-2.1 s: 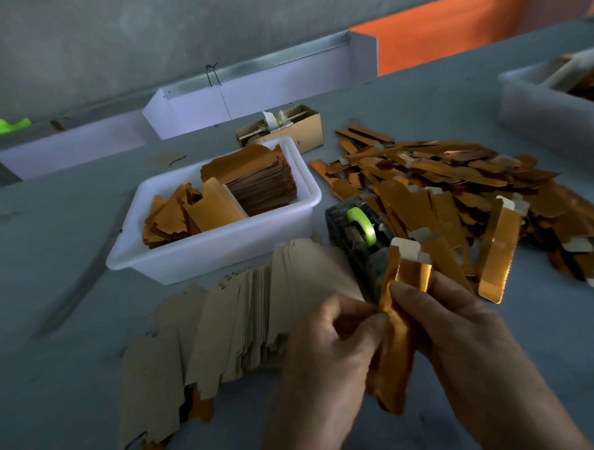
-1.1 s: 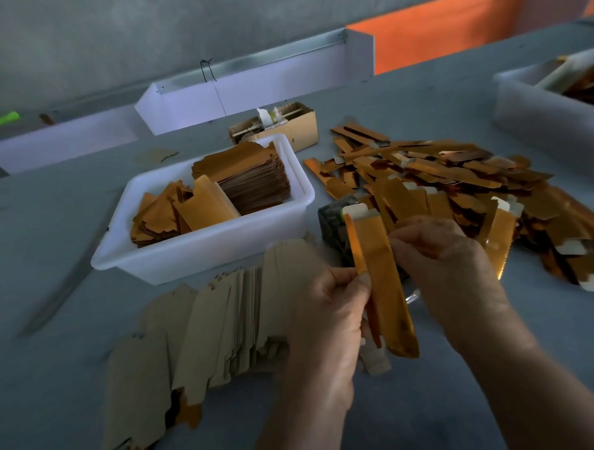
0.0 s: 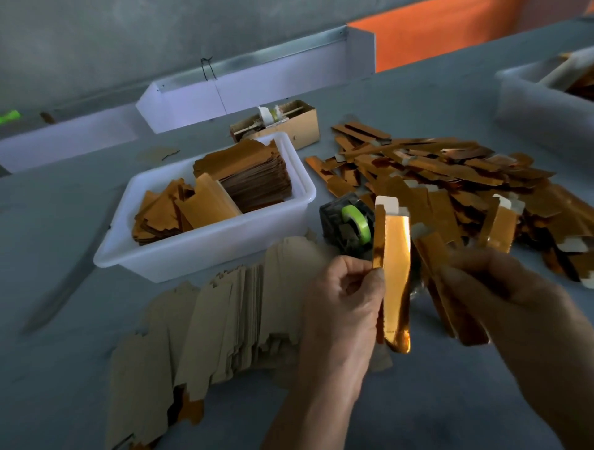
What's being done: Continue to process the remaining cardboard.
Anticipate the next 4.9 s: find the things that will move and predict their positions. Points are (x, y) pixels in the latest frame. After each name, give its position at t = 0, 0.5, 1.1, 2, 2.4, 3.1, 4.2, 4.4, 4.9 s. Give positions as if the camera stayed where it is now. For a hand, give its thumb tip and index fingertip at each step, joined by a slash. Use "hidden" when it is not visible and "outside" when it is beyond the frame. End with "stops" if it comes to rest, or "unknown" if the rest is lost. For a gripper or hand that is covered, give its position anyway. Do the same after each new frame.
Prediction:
gold cardboard box blank: (394, 276) (399, 286) (401, 292) (410, 259) (451, 229) (469, 234) stops
gold cardboard box blank: (297, 269) (297, 269) (297, 269) (297, 269) (311, 284) (303, 288) (335, 285) (338, 286) (346, 286)
left hand: (385, 265)/(388, 269) (394, 277)/(406, 281) (395, 280)/(412, 296) (367, 269)/(352, 274) (311, 286)/(270, 264) (267, 276)/(271, 276) (359, 289)/(337, 271) (359, 285)/(345, 278) (366, 290)/(368, 300)
right hand: (437, 275)/(434, 273) (402, 291)/(384, 252) (388, 291)/(406, 272) (410, 254)/(412, 241) (424, 227)/(427, 205) (354, 291)/(350, 273) (372, 308)/(342, 293) (377, 313)/(350, 294) (341, 332)/(357, 311)

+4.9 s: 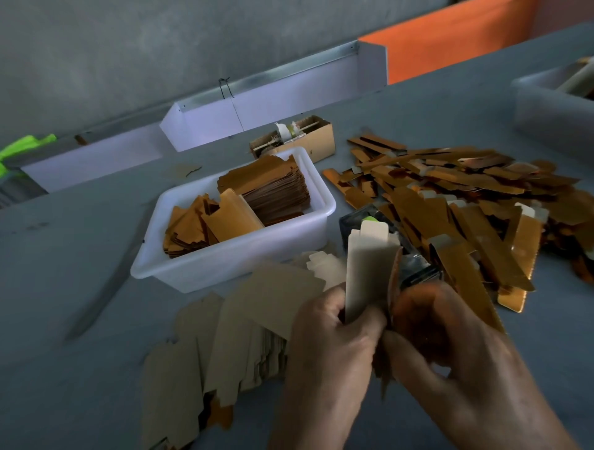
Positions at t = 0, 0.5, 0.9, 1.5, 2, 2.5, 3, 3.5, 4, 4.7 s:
gold cardboard box blank: (373, 295) (408, 341) (420, 326) (442, 316) (381, 303) (413, 297) (406, 300) (422, 288) (424, 292) (435, 308)
left hand: (389, 299)/(392, 310) (424, 332)/(423, 316) (414, 317)/(408, 287) (446, 354)/(450, 316) (371, 289)/(370, 293) (400, 281)/(405, 284) (390, 285)/(393, 287) (412, 269)/(411, 275) (417, 285)/(419, 283) (432, 291)/(439, 296)
right hand: (368, 340)/(382, 320) (404, 311)/(387, 296) (410, 308)/(394, 297) (429, 308)/(407, 305) (425, 249)/(422, 254) (405, 259)/(413, 266) (426, 271)/(427, 279) (434, 287)/(435, 289) (470, 311)/(428, 288) (442, 305)/(400, 276)

